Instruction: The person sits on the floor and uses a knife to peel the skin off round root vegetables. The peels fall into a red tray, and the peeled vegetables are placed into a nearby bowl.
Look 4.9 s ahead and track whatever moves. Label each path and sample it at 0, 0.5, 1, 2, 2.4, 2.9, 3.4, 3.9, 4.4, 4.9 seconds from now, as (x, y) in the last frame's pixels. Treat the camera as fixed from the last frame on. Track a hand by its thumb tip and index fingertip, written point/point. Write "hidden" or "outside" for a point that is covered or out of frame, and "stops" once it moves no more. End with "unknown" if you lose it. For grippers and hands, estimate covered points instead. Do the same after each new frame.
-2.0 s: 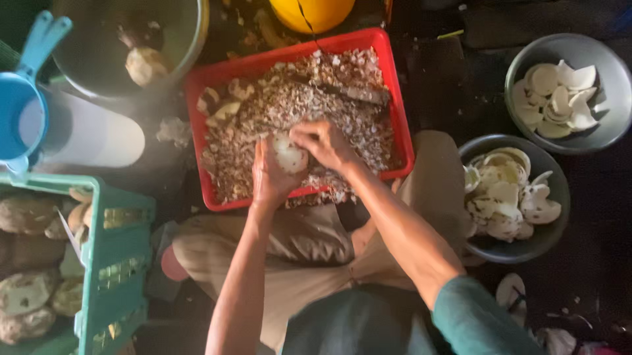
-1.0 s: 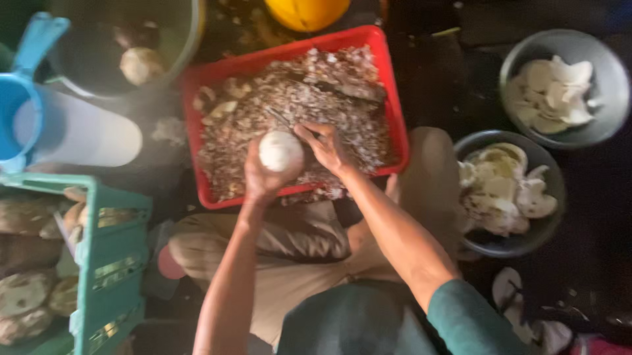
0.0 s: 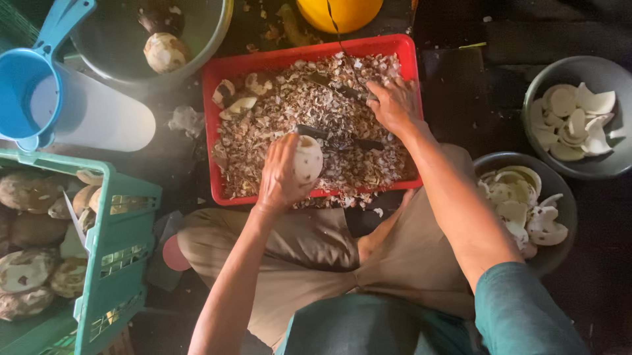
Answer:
peeled white coconut: (306, 161) (298, 157) (298, 159) (281, 165) (281, 165) (281, 165) (284, 160) (285, 163) (289, 167) (287, 172)
large dark-bladed knife: (351, 92) (339, 93) (332, 126) (331, 165) (335, 167) (329, 172) (325, 173) (315, 169) (353, 128) (358, 131)
left hand: (319, 177)/(294, 129) (314, 175)/(283, 131) (310, 179)/(282, 133) (294, 133)/(265, 98) (348, 123)/(332, 74) (306, 139)/(253, 125) (306, 162)/(278, 145) (294, 161)/(276, 150) (294, 166)/(283, 148) (304, 170)/(290, 142)
right hand: (371, 104)/(369, 85) (361, 128)/(358, 123) (350, 169)/(346, 158) (336, 187)/(334, 176) (340, 195)/(335, 188) (338, 188)/(337, 178) (338, 187)/(334, 187) (345, 181)/(332, 196) (364, 142)/(374, 124) (314, 177)/(299, 143)

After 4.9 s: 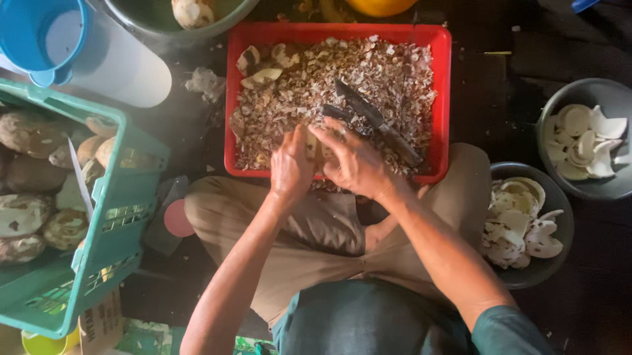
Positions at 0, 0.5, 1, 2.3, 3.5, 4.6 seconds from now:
peeled white coconut: (316, 150) (324, 141) (360, 123) (351, 84) (330, 97) (366, 124)
small yellow coconut sprout ball: hidden hidden (365, 124) hidden (320, 157) (320, 157)
left hand: (310, 154)/(300, 123) (311, 146)/(308, 114) (278, 126)/(280, 109) (323, 105)/(336, 57) (325, 99)/(325, 69) (299, 141)/(292, 140)
right hand: (322, 162)/(313, 125) (353, 134)/(324, 113) (379, 119)/(361, 91) (354, 97)/(355, 50) (351, 119)/(344, 74) (366, 124)/(361, 112)

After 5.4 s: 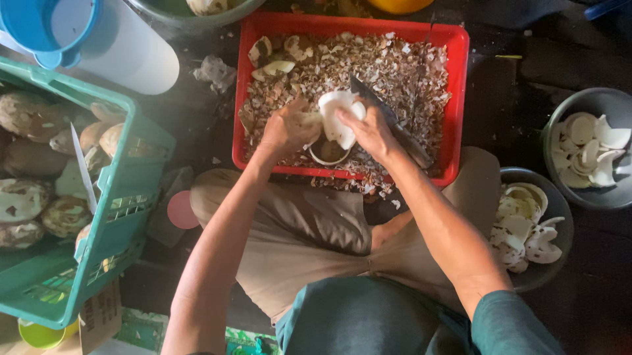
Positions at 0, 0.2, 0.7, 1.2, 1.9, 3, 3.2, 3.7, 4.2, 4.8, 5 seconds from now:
large dark-bladed knife: (388, 118) (388, 118) (388, 118) (388, 118) (388, 118) (388, 118) (388, 118) (388, 118) (388, 118) (373, 112) (373, 114)
brown-skinned coconut kernel: (208, 5) (208, 5) (208, 5) (208, 5) (208, 5) (208, 5) (283, 16) (318, 32) (332, 143) (324, 140) (321, 140)
white coconut half: (307, 122) (309, 121) (291, 130) (309, 94) (287, 105) hidden hidden hidden hidden hidden hidden
left hand: (319, 127)/(312, 111) (320, 137)/(310, 109) (282, 126)/(276, 100) (294, 100)/(289, 86) (290, 104)/(290, 96) (328, 159)/(305, 136) (344, 166)/(329, 145) (305, 167)/(298, 156) (342, 165)/(311, 117) (341, 157)/(301, 113) (350, 154)/(290, 123)
right hand: (338, 111)/(349, 99) (345, 105)/(344, 102) outside (310, 97)/(311, 93) (348, 95)/(342, 92) outside (275, 36)/outside (346, 4)/(314, 26) (333, 169)/(346, 107) (378, 127)/(383, 114) (381, 133)/(394, 121)

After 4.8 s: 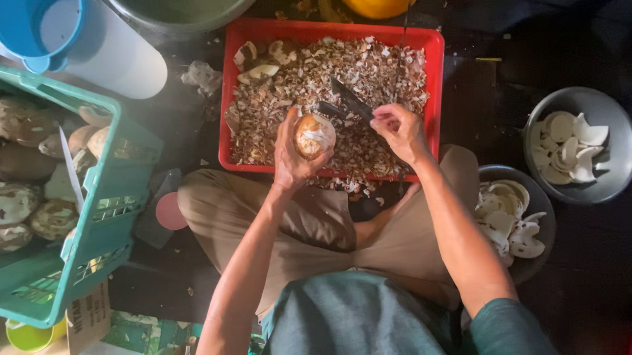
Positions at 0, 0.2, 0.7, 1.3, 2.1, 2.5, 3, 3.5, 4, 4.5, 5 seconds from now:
large dark-bladed knife: (363, 108) (363, 110) (364, 112) (334, 144) (331, 143) (337, 134) (346, 127) stops
brown-skinned coconut kernel: (314, 136) (312, 135) (302, 134) (307, 127) (308, 125) (309, 122) (309, 120) (310, 121) (309, 122) stops
left hand: (331, 153)/(291, 109) (340, 151)/(280, 119) (328, 158)/(283, 109) (332, 151)/(296, 108) (333, 146)/(305, 106) (332, 145)/(308, 107) (338, 137)/(312, 104) (336, 137)/(311, 106) (333, 139)/(306, 104) (331, 138)/(305, 103) (326, 136)/(303, 104)
right hand: (368, 124)/(373, 111) (371, 130)/(383, 118) (379, 132)/(386, 119) (360, 154)/(365, 143) (355, 149)/(361, 136) (358, 141)/(366, 127) (366, 132)/(375, 117) (366, 132)/(375, 117) (369, 129)/(376, 113) (360, 139)/(371, 128) (373, 130)/(372, 131)

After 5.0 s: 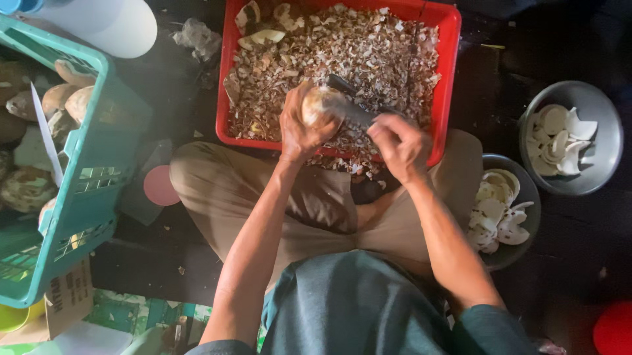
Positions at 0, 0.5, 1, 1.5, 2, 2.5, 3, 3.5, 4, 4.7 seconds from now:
large dark-bladed knife: (355, 114) (416, 74) (351, 131) (404, 86) (377, 96) (390, 64) (345, 129) (346, 119) (373, 89) (333, 128)
brown-skinned coconut kernel: (322, 107) (324, 116) (328, 113) (328, 117) (328, 118) (328, 119) (331, 115) stops
left hand: (334, 122)/(311, 87) (343, 134)/(304, 87) (339, 132)/(321, 88) (345, 144)/(303, 85) (345, 151)/(305, 92) (346, 135)/(309, 95) (345, 137)/(322, 94) (348, 130)/(330, 95) (345, 131)/(328, 95) (346, 134)/(318, 95)
right hand: (385, 119)/(383, 120) (426, 97)/(426, 96) (376, 137)/(383, 126) (414, 109)/(414, 107) (392, 117)/(396, 110) (403, 88)/(406, 81) (368, 137)/(376, 129) (367, 126)/(376, 116) (393, 100)/(399, 95) (358, 138)/(367, 129)

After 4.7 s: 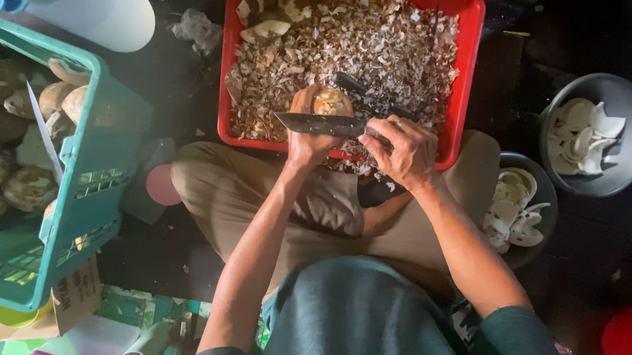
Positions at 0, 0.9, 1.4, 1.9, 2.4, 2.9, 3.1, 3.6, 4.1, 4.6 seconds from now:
large dark-bladed knife: (333, 125) (373, 105) (334, 125) (353, 114) (346, 108) (392, 79) (336, 124) (340, 110) (341, 106) (366, 101)
left hand: (347, 129)/(317, 87) (353, 133)/(310, 85) (343, 130)/(316, 90) (344, 125)/(318, 89) (346, 118)/(319, 82) (345, 124)/(312, 86) (346, 129)/(313, 85) (349, 119)/(323, 83) (345, 113)/(321, 82) (349, 125)/(317, 87)
right hand: (360, 136)/(369, 127) (398, 123)/(405, 121) (360, 137)/(373, 129) (372, 121)/(386, 112) (373, 123)/(381, 120) (415, 94)/(422, 102) (364, 139)/(378, 134) (366, 125)/(375, 122) (361, 117)/(374, 108) (394, 117)/(397, 122)

